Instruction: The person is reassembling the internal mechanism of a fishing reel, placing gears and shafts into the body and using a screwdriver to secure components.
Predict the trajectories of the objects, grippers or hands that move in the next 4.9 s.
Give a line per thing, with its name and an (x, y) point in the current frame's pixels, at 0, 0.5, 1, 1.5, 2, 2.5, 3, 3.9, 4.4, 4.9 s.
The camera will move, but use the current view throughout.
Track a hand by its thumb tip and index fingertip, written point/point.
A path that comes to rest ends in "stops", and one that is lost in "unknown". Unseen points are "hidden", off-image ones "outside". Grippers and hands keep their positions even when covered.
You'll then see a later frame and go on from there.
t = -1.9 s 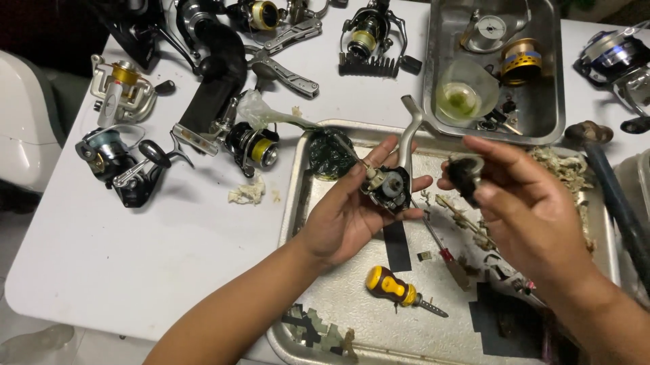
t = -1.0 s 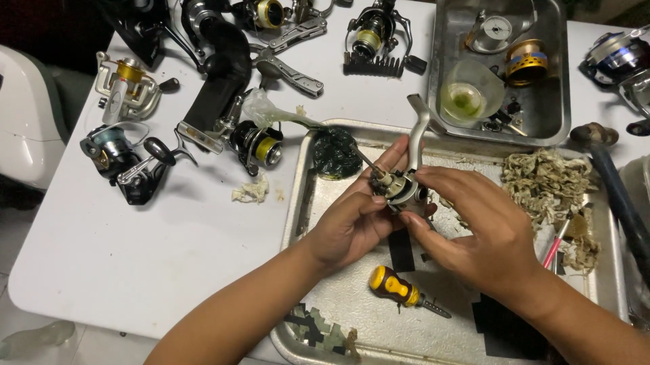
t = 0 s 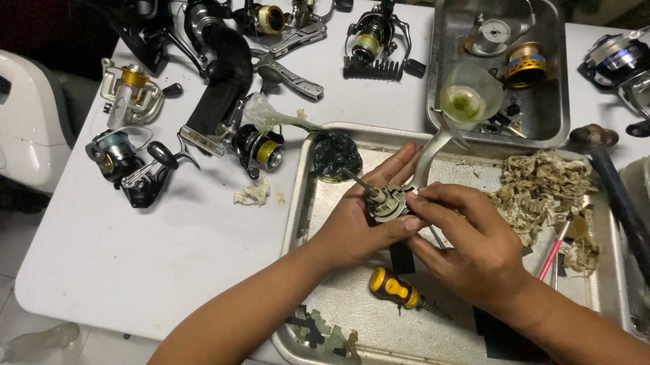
silver fishing reel body: (398, 199) (397, 196) (417, 188) (416, 192) (417, 198) (397, 173) (405, 204) (355, 230) (389, 223) (389, 223)
reel side cover: (405, 210) (400, 205) (418, 196) (417, 203) (419, 211) (397, 182) (405, 213) (353, 237) (385, 227) hidden
dirty crumpled rag: (542, 189) (542, 189) (542, 189) (542, 189) (542, 189) (542, 189) (542, 189) (542, 189) (567, 192) (581, 186)
left hand: (418, 222)/(413, 146) (407, 211)/(408, 144) (416, 210)/(403, 145) (421, 218)/(408, 150) (422, 229)/(412, 158) (397, 191)/(365, 128) (411, 214)/(373, 141) (354, 240)/(321, 170) (372, 225)/(363, 174) (486, 226)/(506, 226)
right hand: (403, 226)/(413, 197) (409, 230)/(407, 199) (422, 217)/(424, 183) (423, 223)/(427, 196) (429, 222)/(424, 198) (508, 162)/(507, 130) (537, 181)/(530, 146) (639, 182)/(635, 170) (614, 199)/(585, 182) (586, 170)/(571, 143)

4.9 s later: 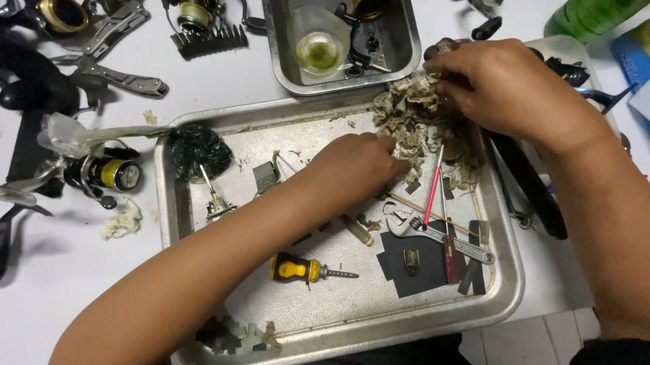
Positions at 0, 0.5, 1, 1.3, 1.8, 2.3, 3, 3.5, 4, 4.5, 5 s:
dirty crumpled rag: (412, 117) (404, 113) (403, 126) (428, 117) (419, 118) (405, 125) (367, 130) (372, 138) (379, 137) (393, 136) (394, 140)
left hand: (377, 174)/(396, 167) (362, 139)/(363, 134) (357, 138)/(348, 141) (353, 142)/(353, 143) (352, 150)/(368, 123) (351, 144)/(328, 147) (332, 148)/(347, 103) (341, 120)/(354, 102) (316, 120)/(357, 108) (257, 104)/(349, 87) (226, 100)/(308, 51)
right hand: (446, 90)/(427, 66) (434, 92)/(422, 77) (423, 98)/(416, 92) (438, 96)/(415, 68) (425, 93)/(421, 82) (397, 98)/(399, 95) (389, 132)/(372, 117) (392, 125)/(379, 111) (364, 132)/(358, 113) (355, 146)/(341, 135) (376, 163)/(362, 152)

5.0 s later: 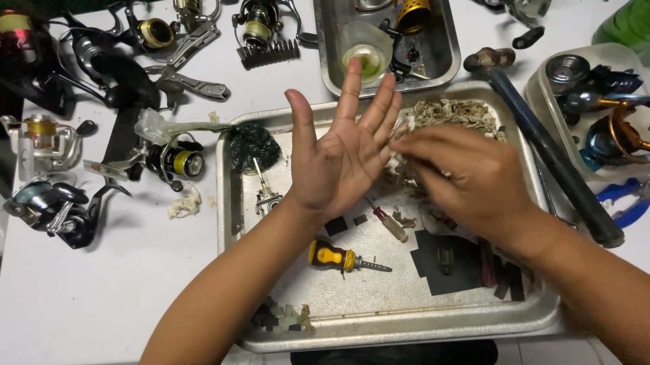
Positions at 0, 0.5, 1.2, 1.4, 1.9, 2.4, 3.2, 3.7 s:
silver fishing reel body: (268, 201) (268, 201) (268, 201) (268, 201) (221, 213) (202, 201) (284, 170) (273, 153)
reel side cover: (278, 210) (278, 210) (278, 210) (278, 210) (278, 209) (280, 190) hidden hidden
left hand: (287, 94)/(356, 56) (333, 80)/(352, 42) (226, 150)/(228, 116) (212, 152)/(215, 123) (283, 213)/(239, 236) (284, 201)/(261, 181) (348, 181)/(345, 148) (333, 168)/(328, 144)
right hand: (413, 157)/(401, 145) (403, 154)/(390, 144) (453, 130)/(431, 106) (439, 108)/(440, 102) (308, 203)/(292, 183) (302, 188)/(306, 179) (378, 178)/(373, 156) (426, 133)/(424, 120)

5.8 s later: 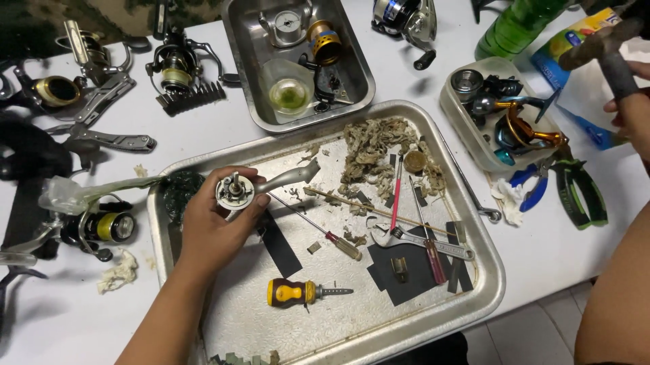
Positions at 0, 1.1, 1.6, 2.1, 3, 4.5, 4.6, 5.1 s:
silver fishing reel body: (244, 191) (243, 190) (245, 193) (241, 186) (218, 159) (204, 162) stops
reel side cover: hidden hidden hidden hidden (220, 161) (207, 163) stops
left hand: (268, 196)/(255, 177) (266, 197)/(256, 176) (266, 206)/(254, 174) (256, 199)/(259, 168) (221, 177)/(219, 143) (224, 176)/(199, 136) (224, 176)/(201, 136) (226, 177)/(208, 133)
right hand: (624, 80)/(625, 61) (547, 122)/(554, 87) unknown

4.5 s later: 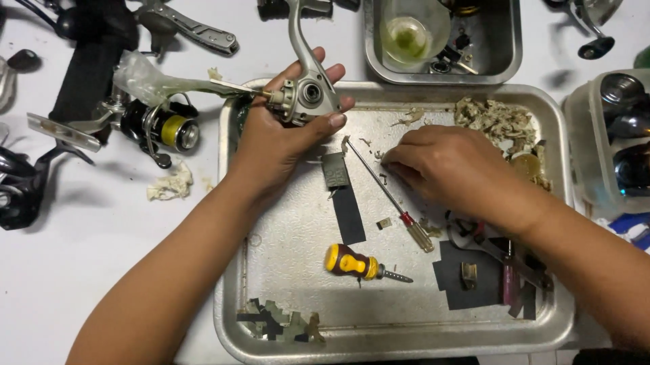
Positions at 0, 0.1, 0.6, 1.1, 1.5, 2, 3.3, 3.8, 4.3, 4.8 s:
silver fishing reel body: (310, 93) (311, 93) (312, 94) (329, 111) (350, 137) (354, 148) (353, 155) (334, 116) (339, 123) (348, 131)
reel side cover: (313, 95) (314, 95) (315, 96) (333, 115) (358, 144) (364, 154) (362, 163) (337, 121) (342, 127) (353, 135)
tiny screw: hidden hidden hidden (420, 131) (387, 131) (376, 139) (380, 141) hidden hidden hidden
tiny screw: hidden hidden hidden hidden hidden hidden hidden (373, 148) (395, 134) (379, 145)
left hand: (338, 119)/(306, 58) (338, 119)/(308, 59) (341, 121)/(321, 57) (356, 144)/(348, 70) (380, 174)/(378, 92) (378, 177)/(379, 108) (378, 191)/(372, 123) (363, 151)/(350, 80) (364, 160)/(360, 84) (370, 167)/(367, 99)
right hand: (391, 173)/(382, 163) (387, 167)/(376, 162) (409, 158)/(410, 154) (431, 136)/(432, 130) (396, 140)/(400, 129) (383, 149)/(386, 138) (377, 153)/(390, 138) (381, 160)/(377, 154) (402, 141)/(403, 132) (385, 157)/(388, 148)

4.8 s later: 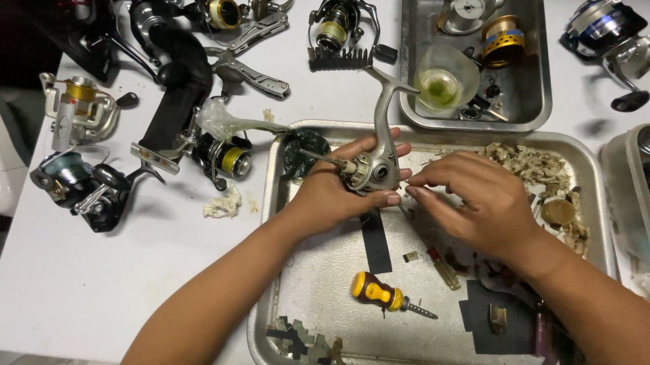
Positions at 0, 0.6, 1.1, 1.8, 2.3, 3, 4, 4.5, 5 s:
silver fishing reel body: (378, 168) (380, 174) (379, 175) (359, 148) (363, 150) (379, 170) (391, 212) (393, 219) (395, 219)
reel side cover: (382, 172) (386, 179) (384, 180) (362, 150) (365, 152) (384, 174) hidden hidden hidden
left hand: (396, 202)/(396, 142) (401, 206)/(405, 144) (401, 207)/(406, 145) (383, 176)/(367, 119) (387, 180)/(376, 119) (397, 207)/(386, 138) (402, 254)/(420, 199) (401, 262)/(416, 195) (401, 263)/(426, 205)
right hand: (411, 193)/(414, 185) (402, 195)/(407, 184) (403, 191)/(412, 178) (428, 205)/(421, 183) (422, 227)/(416, 215) (445, 210)/(442, 205) (414, 219)/(411, 201) (416, 227)/(413, 208) (425, 227)/(412, 207)

